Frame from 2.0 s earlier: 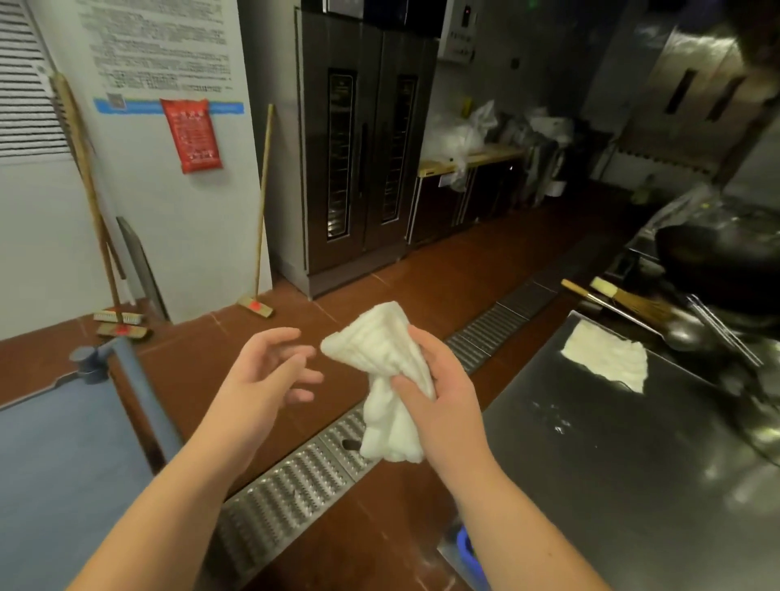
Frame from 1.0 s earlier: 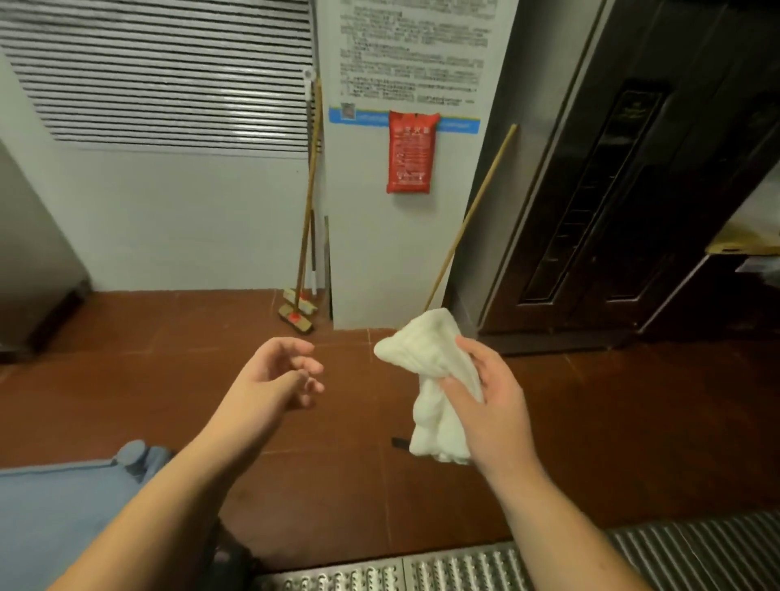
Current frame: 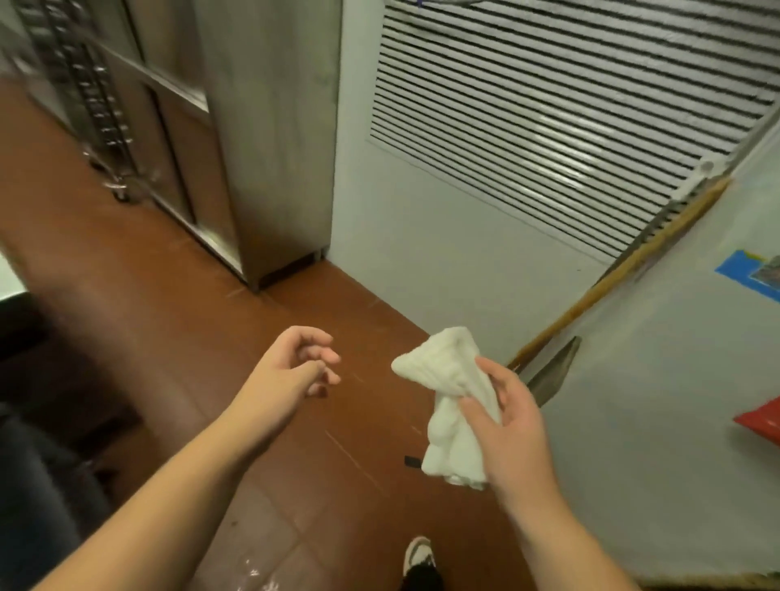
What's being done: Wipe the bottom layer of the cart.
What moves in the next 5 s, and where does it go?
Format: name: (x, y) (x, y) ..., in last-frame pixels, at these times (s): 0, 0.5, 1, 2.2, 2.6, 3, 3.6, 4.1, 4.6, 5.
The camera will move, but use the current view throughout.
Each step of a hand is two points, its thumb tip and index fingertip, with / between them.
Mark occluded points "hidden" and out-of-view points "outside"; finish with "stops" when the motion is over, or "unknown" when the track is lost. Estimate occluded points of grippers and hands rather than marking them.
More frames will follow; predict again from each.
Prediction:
white cleaning cloth: (453, 402) (299, 276) (51, 277) (158, 411) (186, 498) (164, 572) (144, 589) (74, 545) (42, 500) (16, 506)
left hand: (316, 366)/(331, 342) (216, 316)/(210, 292) outside (155, 432)/(140, 439) (181, 516)/(175, 524) (162, 585)/outside (144, 583)/outside (120, 552)/(108, 566) (107, 571)/(94, 572) (129, 563)/(120, 569)
right hand: (458, 394)/(473, 360) (298, 267)/(295, 246) (51, 269)/(24, 251) (156, 406)/(115, 418) (186, 492)/(158, 513) (162, 566)/(132, 585) (171, 572)/outside (81, 535)/(45, 550) (45, 500)/(28, 503) (33, 493)/(5, 498)

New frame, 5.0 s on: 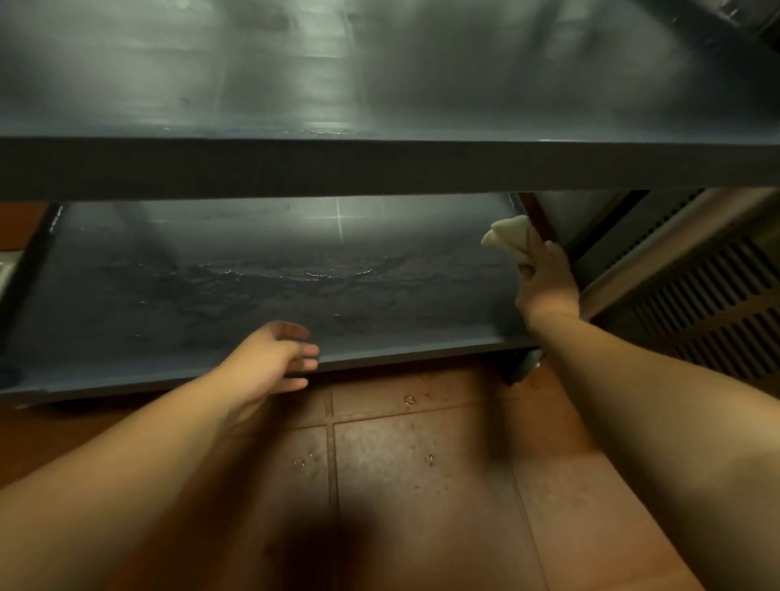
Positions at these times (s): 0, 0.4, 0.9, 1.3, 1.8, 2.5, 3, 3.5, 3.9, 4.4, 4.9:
white cleaning cloth: (514, 244) (502, 273) (470, 280) (428, 281) (340, 287) (68, 311) (76, 320) (346, 288) (507, 272) (520, 247) (491, 247)
left hand: (302, 346)/(309, 333) (294, 360)/(301, 341) (287, 362)/(297, 343) (273, 364)/(288, 346) (155, 380)/(180, 363) outside/(0, 410) (8, 420)/(39, 398) (243, 351)/(264, 339) (338, 340)/(351, 330) (352, 313)/(365, 299) (317, 317)/(330, 301)
right hand: (527, 264)/(536, 233) (517, 300)/(526, 254) (475, 301)/(487, 271) (434, 301)/(443, 282) (343, 309)/(352, 288) (73, 335)/(91, 315) (89, 345)/(102, 307) (351, 301)/(364, 293) (505, 291)/(519, 281) (523, 274)/(543, 250) (490, 267)/(501, 249)

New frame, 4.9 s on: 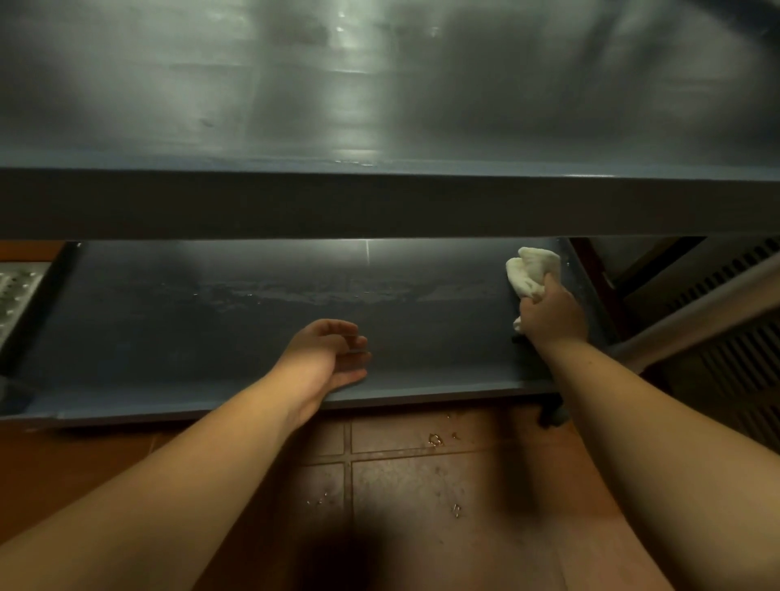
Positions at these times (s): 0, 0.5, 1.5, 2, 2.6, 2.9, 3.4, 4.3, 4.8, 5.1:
white cleaning cloth: (531, 277) (421, 271) (89, 302) (204, 289) (533, 271) (565, 269) (520, 265) (124, 277) (32, 317) (195, 307)
left hand: (342, 350)/(357, 332) (218, 366)/(236, 348) outside/(1, 399) (108, 380)/(133, 357) (370, 347)/(388, 336) (402, 349)/(419, 333) (346, 341)/(362, 323) outside outside/(5, 402) (94, 386)/(116, 366)
right hand: (531, 300)/(542, 280) (420, 293)/(431, 276) (97, 324)/(105, 292) (215, 292)/(207, 284) (540, 283)/(533, 274) (569, 287)/(569, 274) (518, 282)/(528, 265) (126, 304)/(134, 280) (64, 342)/(35, 301) (219, 329)/(208, 290)

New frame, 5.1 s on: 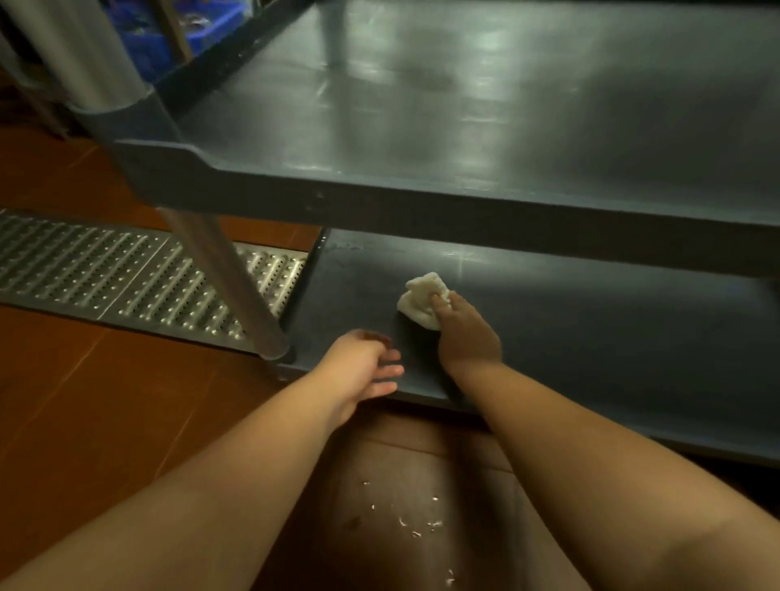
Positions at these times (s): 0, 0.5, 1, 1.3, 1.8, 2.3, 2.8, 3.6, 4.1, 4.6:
white cleaning cloth: (424, 303) (714, 349) (759, 357) (662, 336) (431, 306) (318, 322) (362, 286) (312, 334) (364, 339) (349, 347)
left hand: (380, 349)/(388, 338) (574, 376)/(589, 367) (523, 375)/(535, 367) (442, 366)/(454, 361) (316, 376)/(331, 368) (300, 381)/(314, 374) (297, 382)/(313, 377) (302, 396)/(307, 375) (316, 381)/(313, 370) (324, 373)/(333, 366)
right hand: (442, 325)/(435, 291) (740, 389)/(735, 341) (766, 387)/(773, 348) (653, 364)/(673, 332) (433, 330)/(447, 297) (317, 333)/(319, 304) (375, 288)/(376, 258) (327, 344)/(289, 322) (371, 337)/(346, 321) (369, 355)/(337, 338)

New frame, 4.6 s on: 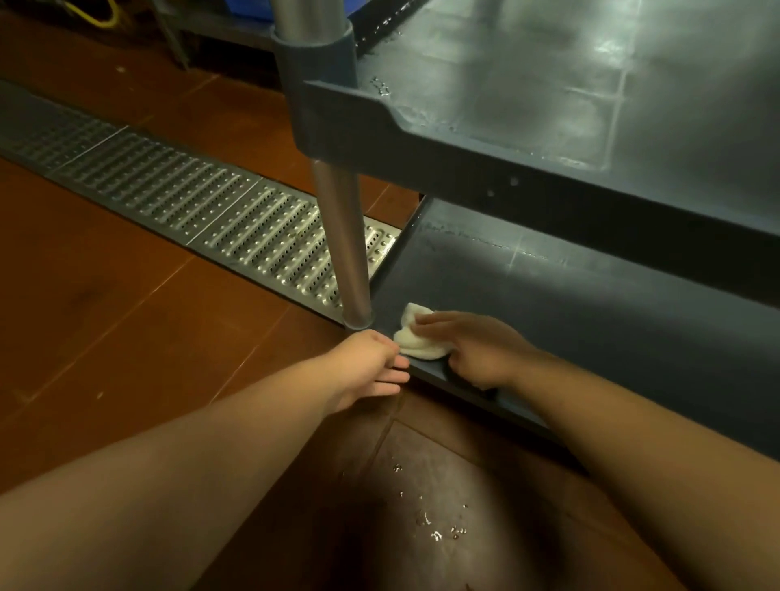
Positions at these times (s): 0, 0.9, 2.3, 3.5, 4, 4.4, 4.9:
white cleaning cloth: (422, 335) (467, 328) (477, 219) (394, 286) (415, 273) (575, 272) (561, 271)
left hand: (393, 356)/(402, 351) (457, 349)/(448, 312) (403, 320)/(404, 280) (401, 328)/(402, 301) (418, 315)/(413, 290) (472, 310)/(462, 277) (484, 316)/(478, 284)
right hand: (441, 349)/(411, 323) (510, 308)/(522, 269) (476, 234)/(483, 207) (405, 296)/(385, 272) (417, 294)/(407, 247) (574, 290)/(584, 254) (554, 291)/(554, 255)

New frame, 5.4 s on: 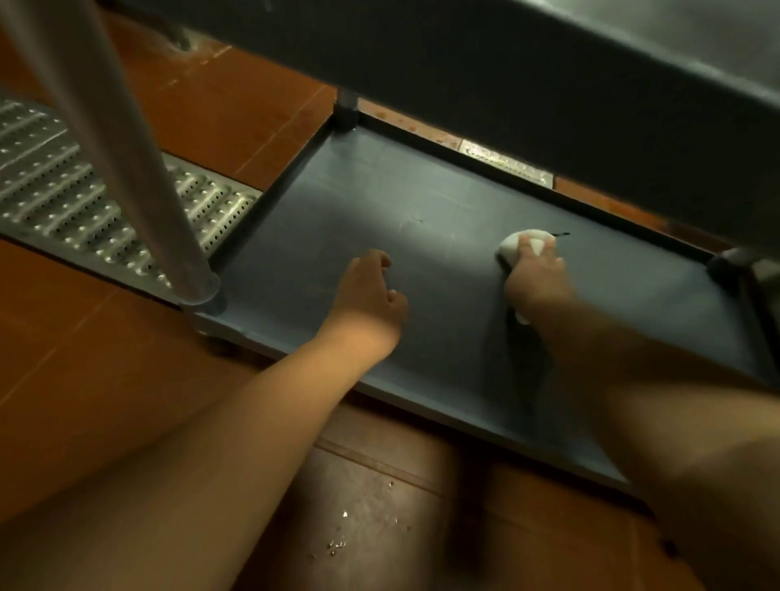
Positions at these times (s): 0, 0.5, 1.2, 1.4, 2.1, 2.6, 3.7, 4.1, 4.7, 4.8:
white cleaning cloth: (526, 251) (523, 299) (677, 379) (717, 408) (651, 377) (750, 414) (747, 368) (747, 331) (768, 361) (772, 375)
left hand: (390, 287)/(387, 259) (463, 311)/(468, 287) (453, 334)/(460, 308) (530, 366)/(546, 341) (596, 399)/(606, 369) (770, 463)/(774, 450) (745, 365)/(756, 338) (769, 345)/(760, 316) (773, 386)/outside (775, 402)/outside
right hand: (517, 274)/(522, 239) (514, 323)/(516, 292) (678, 401)/(677, 360) (709, 429)/(713, 390) (655, 399)/(648, 354) (745, 435)/(778, 412) (760, 449)/outside (715, 469)/(718, 447) (722, 466)/(701, 447) (733, 472)/(709, 457)

